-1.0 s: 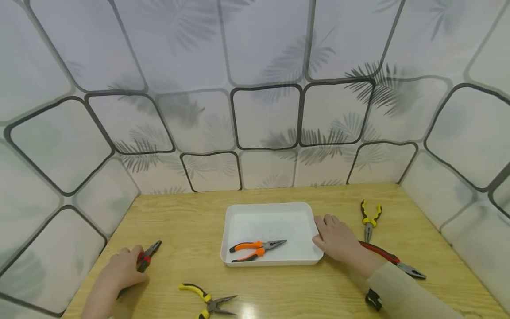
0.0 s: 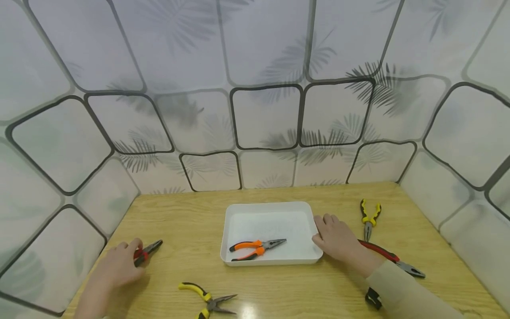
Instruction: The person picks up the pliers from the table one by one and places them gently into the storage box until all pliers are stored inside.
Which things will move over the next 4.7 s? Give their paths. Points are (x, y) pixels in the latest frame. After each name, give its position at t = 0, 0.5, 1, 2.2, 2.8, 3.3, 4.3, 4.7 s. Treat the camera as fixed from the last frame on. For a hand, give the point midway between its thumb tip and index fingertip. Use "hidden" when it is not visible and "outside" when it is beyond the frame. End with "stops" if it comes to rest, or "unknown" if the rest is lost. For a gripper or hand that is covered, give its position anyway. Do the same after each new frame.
red and black combination pliers: (143, 255) (148, 253) (156, 247) (172, 241) (179, 239) (185, 237) (200, 236) (207, 236)
left hand: (143, 258) (147, 257) (158, 251) (171, 244) (178, 242) (184, 241) (200, 241) (205, 240)

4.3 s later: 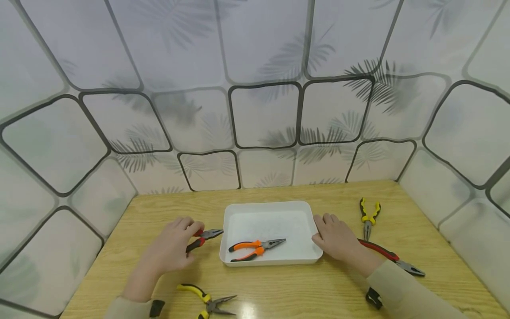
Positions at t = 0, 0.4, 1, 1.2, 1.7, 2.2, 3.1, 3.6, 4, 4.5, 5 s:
red and black combination pliers: (198, 237) (205, 236) (216, 235) (219, 235) (227, 236) (234, 236) (244, 235) (252, 235) (257, 234) stops
left hand: (198, 241) (204, 240) (213, 238) (218, 237) (225, 237) (231, 237) (249, 239) (254, 239) stops

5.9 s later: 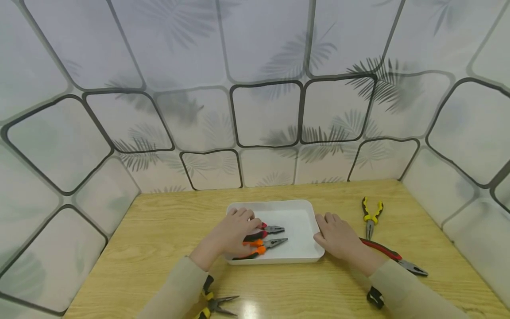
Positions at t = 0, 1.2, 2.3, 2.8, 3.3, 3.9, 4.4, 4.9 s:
left hand: (257, 237) (254, 238) (235, 239) (231, 240) (228, 246) (223, 253) (221, 255) (215, 257)

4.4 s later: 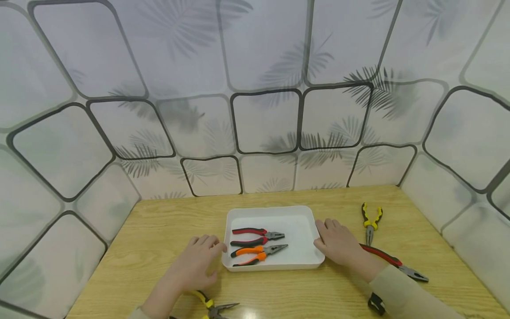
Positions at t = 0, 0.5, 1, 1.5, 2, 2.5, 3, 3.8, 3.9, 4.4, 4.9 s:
left hand: (221, 261) (216, 263) (210, 267) (208, 270) (206, 278) (205, 284) (207, 291) (209, 299) (210, 301) (211, 308) (210, 310)

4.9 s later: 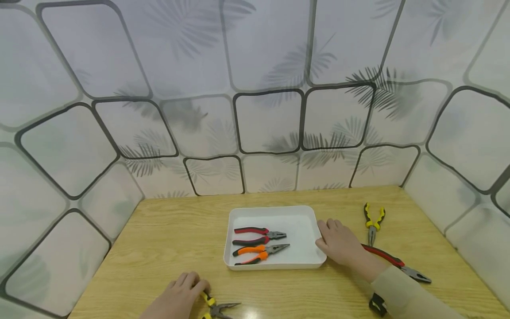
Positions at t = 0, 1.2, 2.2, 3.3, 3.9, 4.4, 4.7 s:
yellow and black needle-nose pliers: (211, 309) (209, 300) (213, 295) (217, 285) (220, 280) (225, 269) (229, 263)
left hand: (212, 308) (215, 304) (218, 300) (214, 289) (216, 283) (221, 271) (225, 265)

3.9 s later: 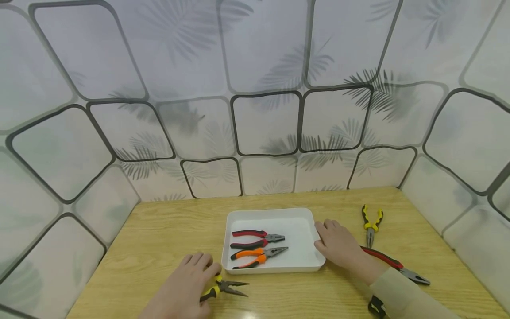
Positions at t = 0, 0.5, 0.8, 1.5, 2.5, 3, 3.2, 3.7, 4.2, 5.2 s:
yellow and black needle-nose pliers: (218, 284) (223, 273) (227, 267) (236, 255) (246, 245) (251, 238) (252, 235) (255, 233) (256, 231) (259, 231)
left hand: (214, 287) (219, 275) (223, 269) (233, 256) (251, 247) (254, 242) (252, 238) (252, 235) (253, 232) (260, 232)

